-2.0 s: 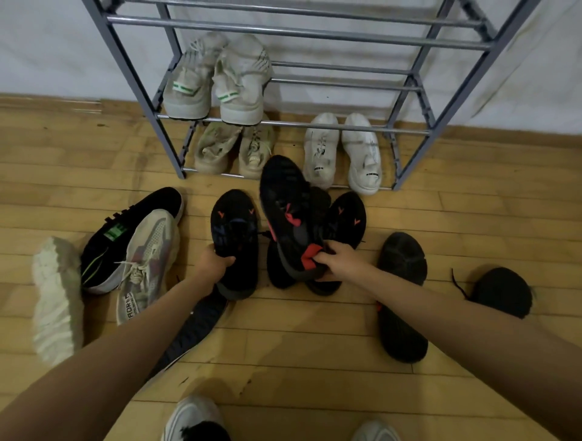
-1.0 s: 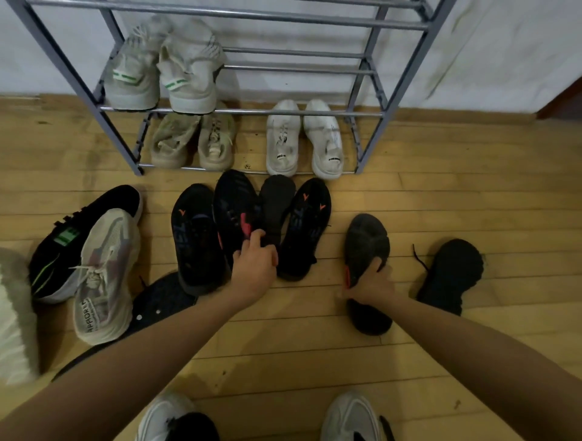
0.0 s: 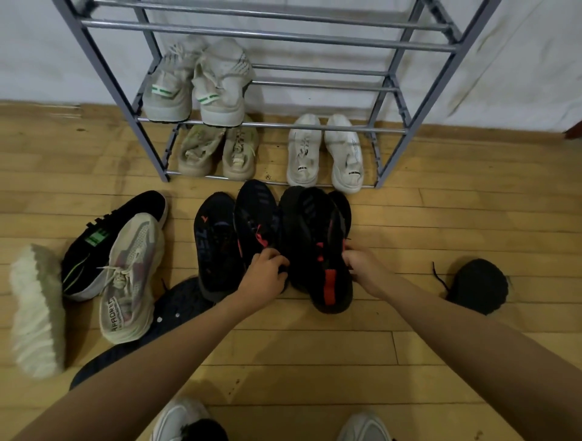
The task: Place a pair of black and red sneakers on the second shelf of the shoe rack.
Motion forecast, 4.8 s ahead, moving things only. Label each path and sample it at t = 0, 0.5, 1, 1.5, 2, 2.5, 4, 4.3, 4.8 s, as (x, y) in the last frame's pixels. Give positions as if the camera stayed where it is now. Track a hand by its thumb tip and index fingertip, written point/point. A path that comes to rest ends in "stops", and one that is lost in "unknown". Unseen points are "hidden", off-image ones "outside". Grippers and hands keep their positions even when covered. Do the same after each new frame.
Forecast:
black and red sneaker: (258, 227) (259, 227) (260, 236) (259, 236) (256, 232) (260, 178) (315, 89) stops
black and red sneaker: (323, 249) (322, 236) (306, 230) (307, 229) (315, 229) (343, 186) (366, 84) (366, 85) (366, 90)
left hand: (283, 270)/(287, 256) (285, 253)/(283, 250) (260, 259)/(239, 254) (271, 274)/(248, 262) (252, 258)/(235, 239) (255, 242)/(234, 211) (312, 106)/(308, 92) (327, 114)/(311, 96) (316, 158)/(296, 129)
right hand: (335, 260)/(325, 250) (336, 255)/(336, 236) (325, 233)/(319, 224) (296, 270)/(337, 231) (309, 272)/(336, 236) (327, 253)/(364, 212) (349, 112)/(380, 96) (350, 114)/(381, 101) (356, 149)/(381, 121)

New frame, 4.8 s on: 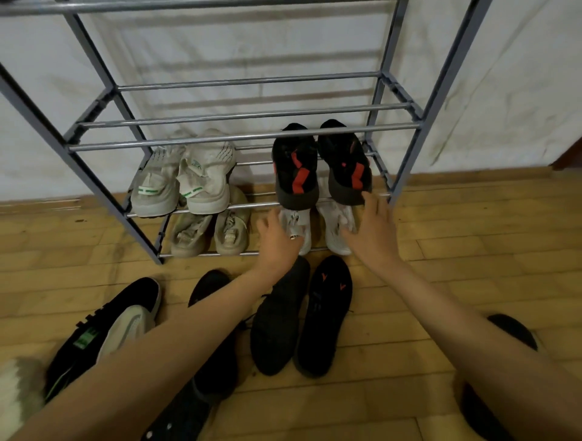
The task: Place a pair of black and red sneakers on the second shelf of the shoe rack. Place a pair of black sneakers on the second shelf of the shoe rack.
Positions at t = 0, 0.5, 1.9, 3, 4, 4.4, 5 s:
black sneaker with orange marks: (214, 335) (214, 335) (209, 335) (218, 334) (175, 190) (142, 132) (123, 105)
black sneaker with orange marks: (324, 316) (324, 316) (300, 305) (291, 306) (257, 167) (240, 120) (202, 104)
left hand: (303, 237)/(280, 209) (288, 328)/(269, 294) (234, 340)/(195, 329) (211, 378)/(195, 334) (160, 257)/(144, 192) (106, 178)/(117, 133) (84, 120)/(107, 107)
right hand: (341, 223)/(362, 193) (325, 317)/(342, 291) (305, 336)/(312, 313) (272, 364)/(302, 305) (243, 248)/(290, 162) (208, 158)/(254, 106) (153, 107)/(199, 99)

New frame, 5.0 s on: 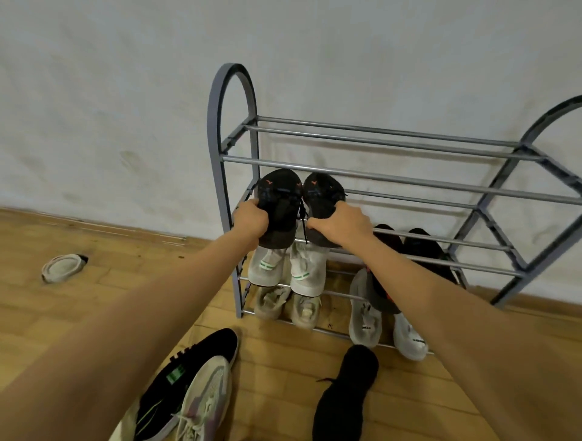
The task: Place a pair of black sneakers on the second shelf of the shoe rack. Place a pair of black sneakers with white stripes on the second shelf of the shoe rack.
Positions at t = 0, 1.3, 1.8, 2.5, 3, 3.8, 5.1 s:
black sneaker with orange marks: (278, 207) (275, 201) (269, 217) stops
black sneaker with orange marks: (323, 206) (319, 203) (319, 222) stops
black sneaker with white stripes: (345, 398) (345, 398) (345, 398) (345, 398) (345, 398) (344, 406) (389, 409)
beige sneaker: (201, 405) (201, 405) (201, 405) (201, 405) (207, 424) (291, 390) (305, 405)
left hand: (255, 217)/(267, 206) (278, 234)/(260, 204) (275, 279)/(273, 243) (217, 419)/(213, 387) outside (296, 417)/(281, 403) (323, 417)/(322, 386)
right hand: (305, 218)/(332, 212) (296, 234)/(318, 216) (325, 269)/(332, 230) (264, 419)/(261, 390) (225, 421)/(242, 403) (313, 414)/(344, 389) (406, 423)/(401, 413)

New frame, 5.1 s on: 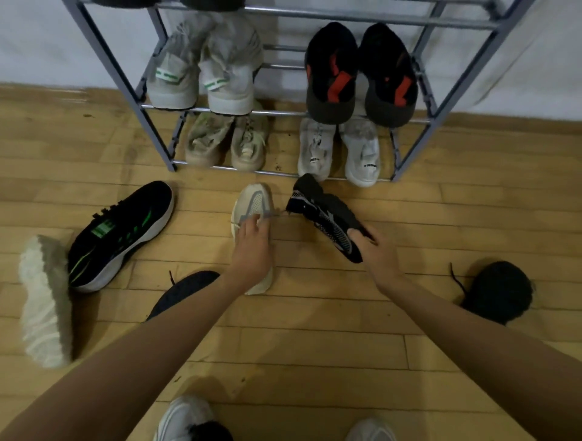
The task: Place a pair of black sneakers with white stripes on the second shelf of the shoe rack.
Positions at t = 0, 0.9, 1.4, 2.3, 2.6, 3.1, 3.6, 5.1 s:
black sneaker with white stripes: (329, 218) (361, 264) (368, 269) (321, 250) (321, 249) (337, 236) (344, 111) outside
black sneaker with white stripes: (495, 298) (495, 298) (500, 310) (403, 269) (402, 266) (407, 242) (449, 114) outside
left hand: (267, 241)/(265, 216) (350, 267)/(341, 254) (356, 273)/(349, 263) (337, 287)/(297, 252) (335, 297)/(294, 252) (339, 294)/(310, 251) (347, 205)/(304, 141) outside
right hand: (347, 230)/(344, 225) (407, 246)/(418, 242) (451, 307)/(503, 296) (389, 271)/(415, 269) (360, 292)/(418, 277) (372, 286)/(415, 252) (394, 196)/(471, 128) outside

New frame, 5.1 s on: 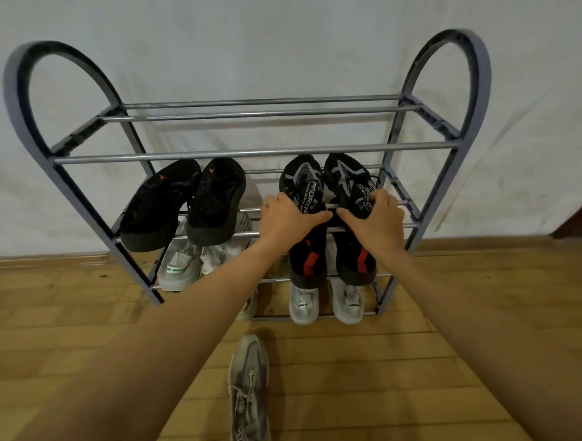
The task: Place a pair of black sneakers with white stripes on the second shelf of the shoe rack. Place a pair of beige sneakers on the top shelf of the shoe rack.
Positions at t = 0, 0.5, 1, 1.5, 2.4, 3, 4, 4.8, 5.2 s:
black sneaker with white stripes: (351, 187) (363, 193) stops
beige sneaker: (248, 393) (248, 393) (248, 393) (248, 393) (248, 393) (240, 394) (303, 384) (303, 384) (314, 359)
beige sneaker: outside outside outside outside outside outside (231, 413) (245, 412) (241, 396)
left hand: (332, 212)/(284, 197) (306, 259)/(281, 230) (230, 374)/(215, 340) outside/(168, 440) outside outside outside/(221, 409) (271, 435)/(242, 426) outside/(231, 406)
right hand: (337, 208)/(367, 198) (355, 248)/(368, 223) (273, 363)/(274, 327) outside/(221, 409) (193, 438)/(183, 419) outside/(219, 401) (315, 398)/(316, 391) (292, 431)/(316, 385) outside/(326, 390)

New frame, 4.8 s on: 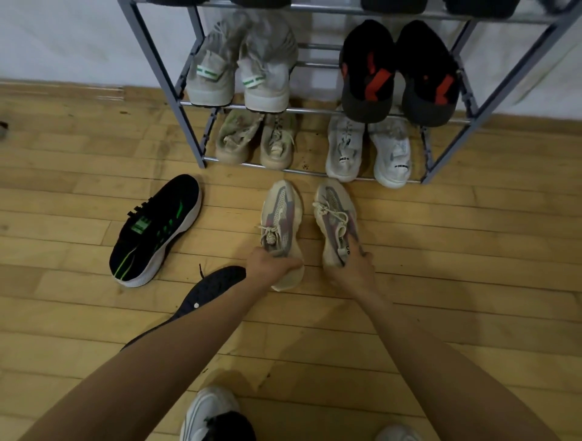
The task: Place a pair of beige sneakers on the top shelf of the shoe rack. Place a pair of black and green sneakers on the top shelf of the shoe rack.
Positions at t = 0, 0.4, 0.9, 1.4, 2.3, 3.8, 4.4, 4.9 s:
beige sneaker: (336, 229) (363, 191) outside outside outside outside hidden hidden
beige sneaker: (282, 234) (292, 192) outside hidden outside outside hidden hidden
black and green sneaker: (156, 230) (156, 230) (156, 230) (156, 230) (156, 230) (156, 230) (159, 220) (196, 221)
black and green sneaker: (193, 305) (193, 305) (193, 305) (193, 305) (193, 305) (193, 305) (187, 327) (210, 296)
left hand: (303, 260)/(273, 254) (310, 249)/(271, 220) (338, 112)/(275, 68) outside outside (173, 186)/(169, 149) (152, 262)/(145, 243) (190, 254)/(194, 242)
right hand: (322, 262)/(350, 231) (338, 256)/(373, 220) (397, 115)/(477, 28) outside outside (248, 178)/(249, 144) (223, 294)/(225, 255) (260, 265)/(254, 243)

